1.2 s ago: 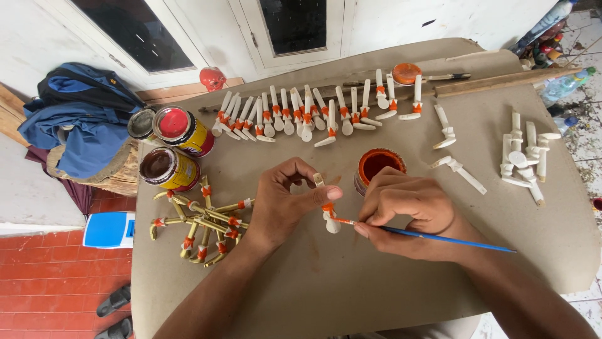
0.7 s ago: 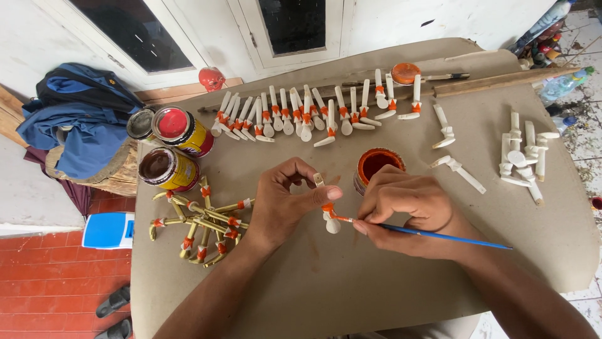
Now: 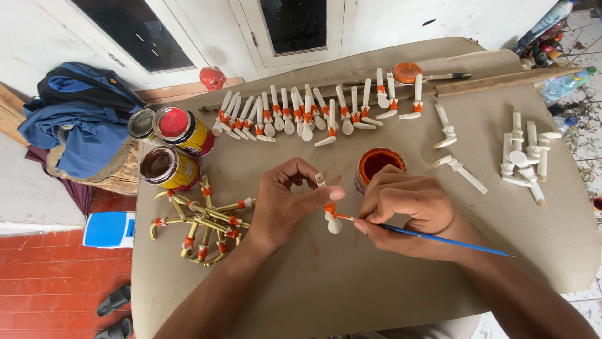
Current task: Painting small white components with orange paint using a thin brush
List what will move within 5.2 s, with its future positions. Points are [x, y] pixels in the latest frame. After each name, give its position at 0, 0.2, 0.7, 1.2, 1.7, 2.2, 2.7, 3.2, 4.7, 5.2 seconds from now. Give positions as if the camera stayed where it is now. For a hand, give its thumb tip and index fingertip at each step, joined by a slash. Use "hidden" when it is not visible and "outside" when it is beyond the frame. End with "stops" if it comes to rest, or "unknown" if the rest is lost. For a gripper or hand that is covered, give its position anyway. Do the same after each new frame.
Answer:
right hand: [358, 221]/[373, 233] [356, 218]/[368, 229] [357, 219]/[371, 231] [360, 224]/[374, 234] [359, 214]/[375, 228] [360, 215]/[376, 228] [362, 213]/[375, 228] [372, 212]/[384, 215] [356, 230]/[383, 231] [353, 232]/[379, 232]

